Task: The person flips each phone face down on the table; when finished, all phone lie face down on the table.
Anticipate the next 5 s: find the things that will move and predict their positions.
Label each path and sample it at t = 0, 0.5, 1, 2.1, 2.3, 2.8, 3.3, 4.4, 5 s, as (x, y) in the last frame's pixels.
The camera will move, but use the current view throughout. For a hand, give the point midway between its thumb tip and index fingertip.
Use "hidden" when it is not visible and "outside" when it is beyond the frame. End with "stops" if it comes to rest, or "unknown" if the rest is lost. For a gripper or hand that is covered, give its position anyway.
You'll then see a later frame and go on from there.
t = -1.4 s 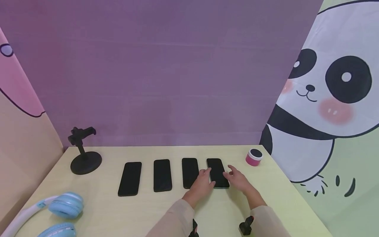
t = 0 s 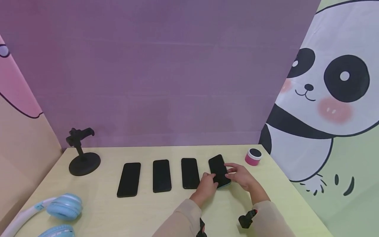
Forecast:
left hand: (223, 176) (227, 172) (228, 168) (222, 171) (219, 173) (217, 174) (218, 174) (199, 169) (195, 177)
right hand: (231, 168) (230, 166) (231, 167) (228, 172) (228, 173) (226, 175) (227, 175) (214, 169) (203, 175)

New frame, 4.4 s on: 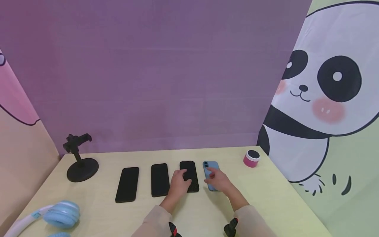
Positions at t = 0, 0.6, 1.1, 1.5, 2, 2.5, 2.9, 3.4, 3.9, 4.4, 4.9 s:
left hand: (197, 172) (194, 180) (193, 180) (196, 178) (200, 171) (199, 171) (195, 171) (192, 177) stops
right hand: (213, 172) (202, 178) (202, 175) (201, 172) (202, 169) (201, 170) (199, 173) (200, 177) stops

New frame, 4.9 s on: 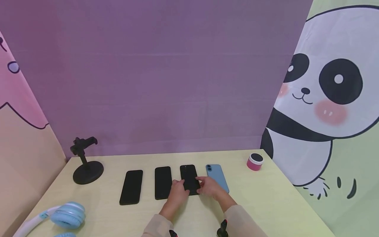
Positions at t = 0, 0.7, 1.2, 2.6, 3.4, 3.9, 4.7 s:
left hand: (194, 182) (176, 179) (168, 184) (167, 185) (172, 179) (174, 176) (173, 175)
right hand: (203, 182) (189, 179) (181, 182) (176, 180) (176, 175) stops

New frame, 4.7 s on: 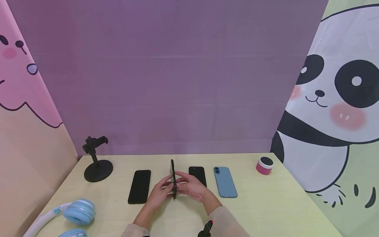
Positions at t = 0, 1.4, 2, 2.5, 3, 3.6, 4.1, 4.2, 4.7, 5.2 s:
left hand: (181, 176) (175, 178) (173, 183) (174, 185) (174, 186) (167, 183) (143, 185) (142, 186) (143, 188) (142, 190)
right hand: (183, 176) (181, 183) (183, 185) (183, 184) (183, 184) (179, 178) (161, 183) (158, 185) (154, 189) (155, 190)

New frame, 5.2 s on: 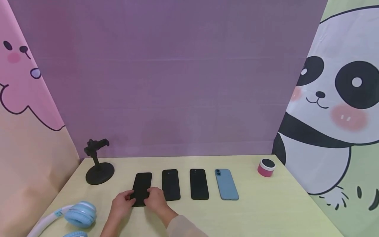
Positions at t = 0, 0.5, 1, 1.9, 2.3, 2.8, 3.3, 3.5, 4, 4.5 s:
left hand: (143, 192) (143, 192) (143, 192) (149, 182) (149, 181) (149, 181) (146, 180) (145, 180) (141, 186) (140, 189)
right hand: (156, 192) (155, 191) (152, 187) (151, 182) (151, 181) (151, 182) (150, 185) (150, 188) stops

